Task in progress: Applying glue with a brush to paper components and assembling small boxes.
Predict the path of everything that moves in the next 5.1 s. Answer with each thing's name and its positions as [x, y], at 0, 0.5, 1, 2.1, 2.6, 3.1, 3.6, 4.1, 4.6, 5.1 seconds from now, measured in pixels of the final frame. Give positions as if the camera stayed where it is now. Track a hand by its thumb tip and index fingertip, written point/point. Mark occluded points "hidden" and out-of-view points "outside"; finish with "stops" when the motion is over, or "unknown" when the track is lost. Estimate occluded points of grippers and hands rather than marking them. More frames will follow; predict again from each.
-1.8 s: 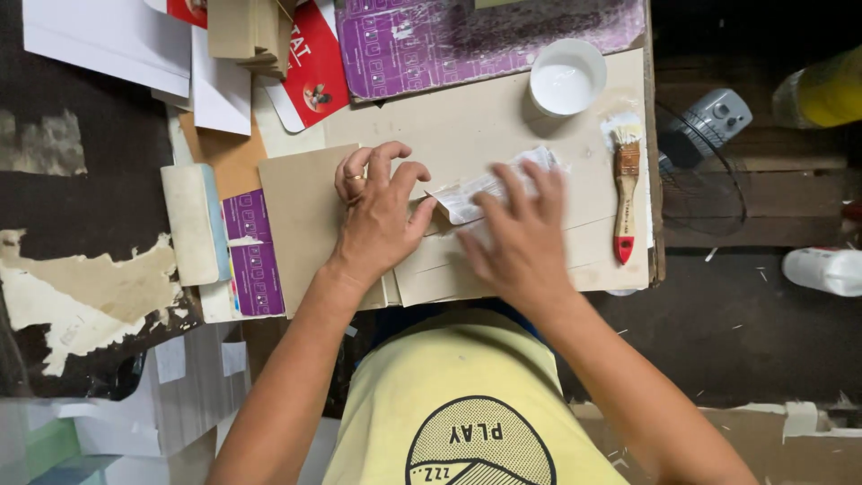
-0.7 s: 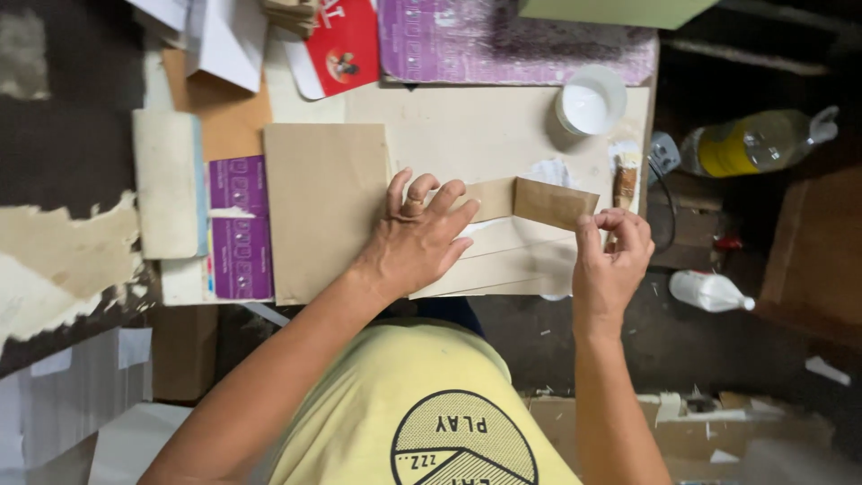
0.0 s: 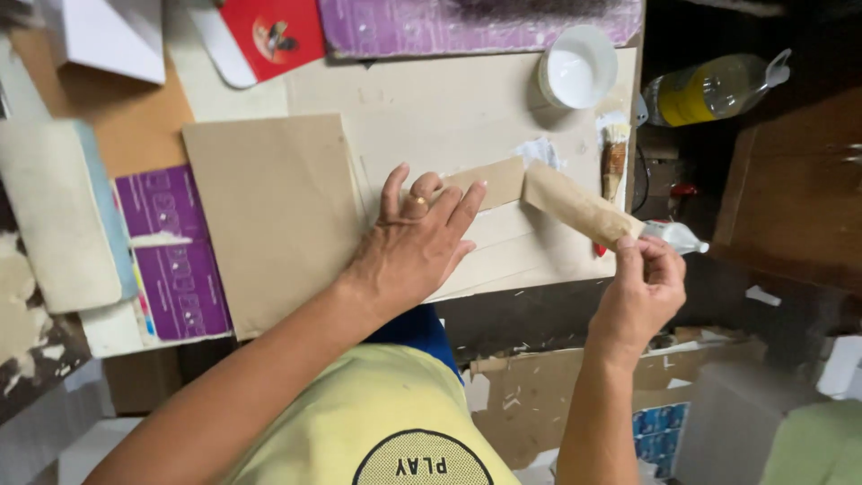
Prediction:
brown paper strip: [582, 209] [647, 226] [698, 311] [352, 339] [339, 330] [357, 315] hidden hidden hidden [332, 320]
left hand: [472, 249]/[480, 186] [501, 285]/[501, 241] [596, 330]/[638, 297] [286, 373]/[307, 361] [270, 365]/[283, 364] [310, 341]/[319, 342] [325, 337]/[334, 340] [326, 332]/[336, 335] [243, 319]/[267, 326] [245, 330]/[266, 341]
right hand: [627, 243]/[629, 248] [685, 234]/[694, 239] [768, 366]/[784, 355] [425, 334]/[428, 330] [409, 322]/[415, 318] [403, 317]/[411, 317] [403, 312]/[409, 308] [408, 311]/[410, 314] [435, 313]/[432, 314] [399, 317]/[404, 318]

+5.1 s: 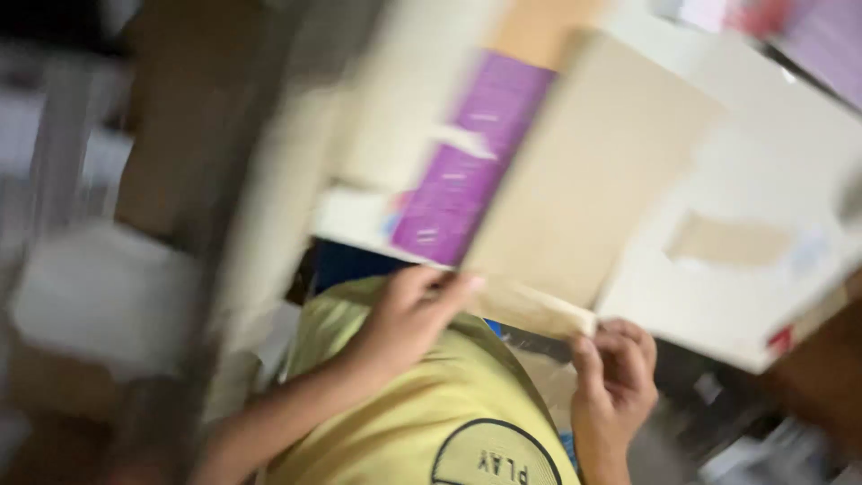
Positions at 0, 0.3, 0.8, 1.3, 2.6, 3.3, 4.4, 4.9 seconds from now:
brown paper strip: [533, 309] [513, 291] [503, 278] [506, 278] [504, 287] [523, 293] [585, 314] [605, 328]
left hand: [463, 272]/[463, 290] [455, 257]/[455, 271] [431, 244]/[438, 245] [438, 243]/[439, 248] [434, 249]/[439, 254] [446, 262]/[448, 257] [511, 294]/[579, 297] [563, 319]/[623, 316]
right hand: [583, 339]/[589, 343] [562, 327]/[575, 331] [573, 309]/[583, 315] [581, 305]/[587, 315] [578, 309]/[585, 322] [586, 322]/[601, 332] [571, 327]/[633, 294] [667, 354]/[726, 336]

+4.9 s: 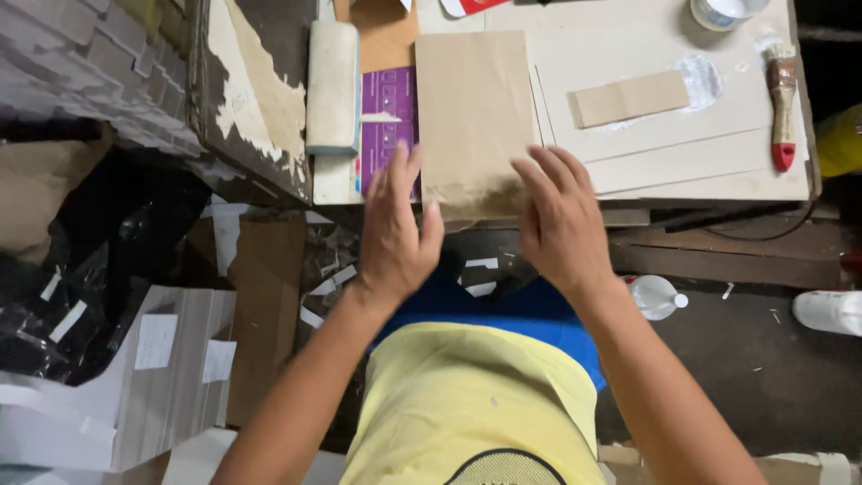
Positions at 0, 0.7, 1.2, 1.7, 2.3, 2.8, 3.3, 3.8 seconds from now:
brown paper strip: [478, 205] [486, 212] [485, 212] [489, 200] [492, 196] [499, 188] [499, 189] [533, 116]
paper pad with brown cover: [478, 121] [478, 121] [478, 121] [478, 121] [478, 121] [478, 121] [496, 110] [519, 60]
left hand: [435, 203]/[402, 141] [473, 196]/[454, 112] [477, 218]/[467, 111] [445, 216]/[477, 129] [444, 211]/[481, 131] [439, 207]/[486, 137] [480, 214]/[511, 136] [502, 135]/[521, 17]
right hand: [534, 199]/[526, 153] [503, 194]/[502, 144] [495, 214]/[494, 136] [533, 212]/[509, 145] [536, 200]/[519, 139] [546, 207]/[521, 135] [529, 203]/[524, 129] [554, 126]/[639, 13]

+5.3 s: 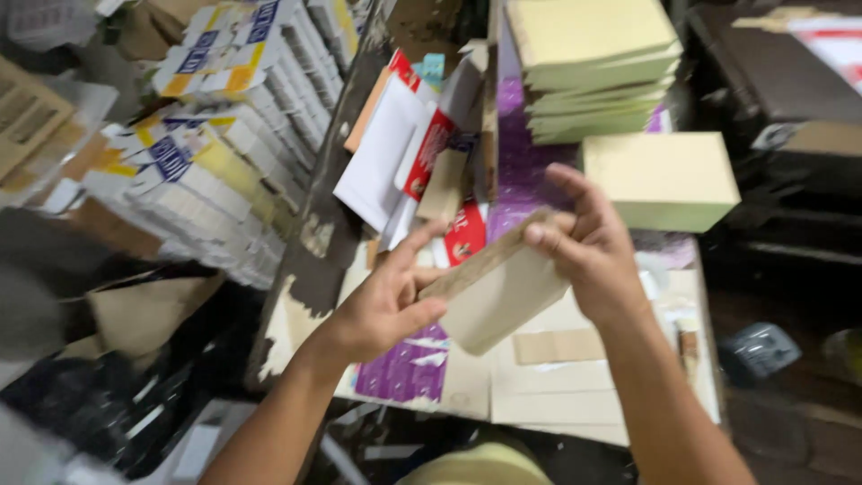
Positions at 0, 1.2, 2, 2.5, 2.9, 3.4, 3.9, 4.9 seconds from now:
wooden brush with red tip: [691, 361] [691, 361] [691, 361] [691, 361] [691, 361] [613, 360] [622, 377] [630, 316]
left hand: [446, 308]/[448, 220] [401, 359]/[409, 333] [499, 303]/[508, 301] [467, 311]/[493, 297] [472, 303]/[493, 296] [451, 304]/[463, 292] [470, 315]/[474, 324] [456, 297]/[443, 300]

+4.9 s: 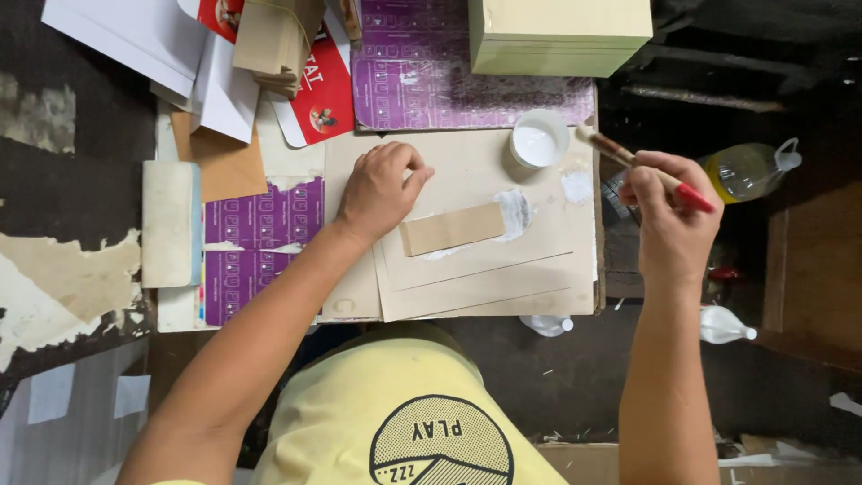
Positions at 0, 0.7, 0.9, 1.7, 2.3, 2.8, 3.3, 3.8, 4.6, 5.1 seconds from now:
wooden brush with red tip: [644, 167] [576, 139] [578, 140] [604, 155] [546, 231] [484, 233] [514, 226] [525, 224] [493, 249] [525, 241]
left hand: [426, 168]/[410, 173] [358, 162]/[350, 173] [364, 170]/[349, 185] [377, 207]/[367, 208] [381, 257]/[389, 241] [396, 260]/[402, 238] [399, 258]/[402, 233] stops
right hand: [641, 167]/[642, 156] [568, 137]/[575, 130] [569, 134]/[574, 131] [637, 147]/[619, 162] [550, 229]/[546, 219] [482, 243]/[480, 228] [504, 233]/[500, 219] [520, 227]/[520, 215] [503, 256]/[500, 243] [529, 245]/[529, 232]

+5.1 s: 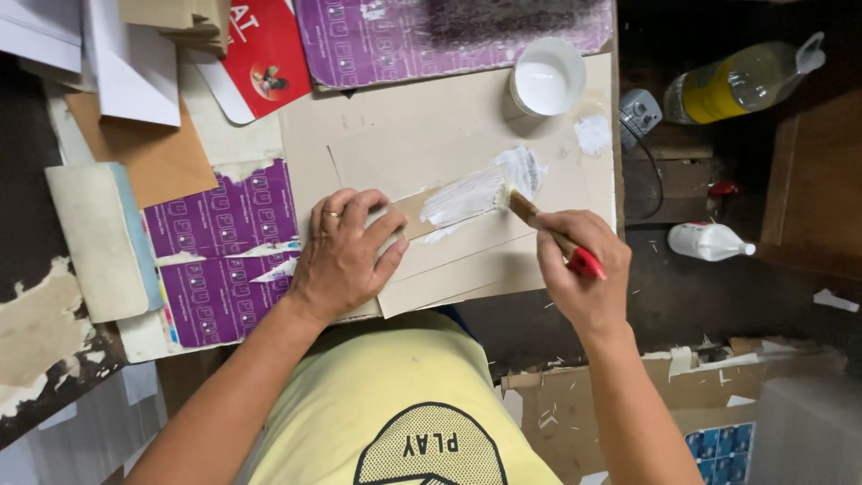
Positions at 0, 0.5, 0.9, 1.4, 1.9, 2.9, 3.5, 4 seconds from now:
wooden brush with red tip: [551, 232] [545, 212] [562, 226] [533, 232] [450, 248] [468, 247] [462, 272] [480, 278]
left hand: [404, 248]/[400, 224] [405, 251]/[398, 224] [405, 250]/[396, 223] [379, 238]/[376, 203] [374, 233]/[362, 174] stops
right hand: [553, 230]/[553, 216] [543, 214]/[543, 197] [552, 221]/[552, 207] [525, 233]/[529, 216] [457, 246]/[455, 232] [460, 256]/[455, 241] [461, 275]/[458, 263] [470, 281]/[466, 266]

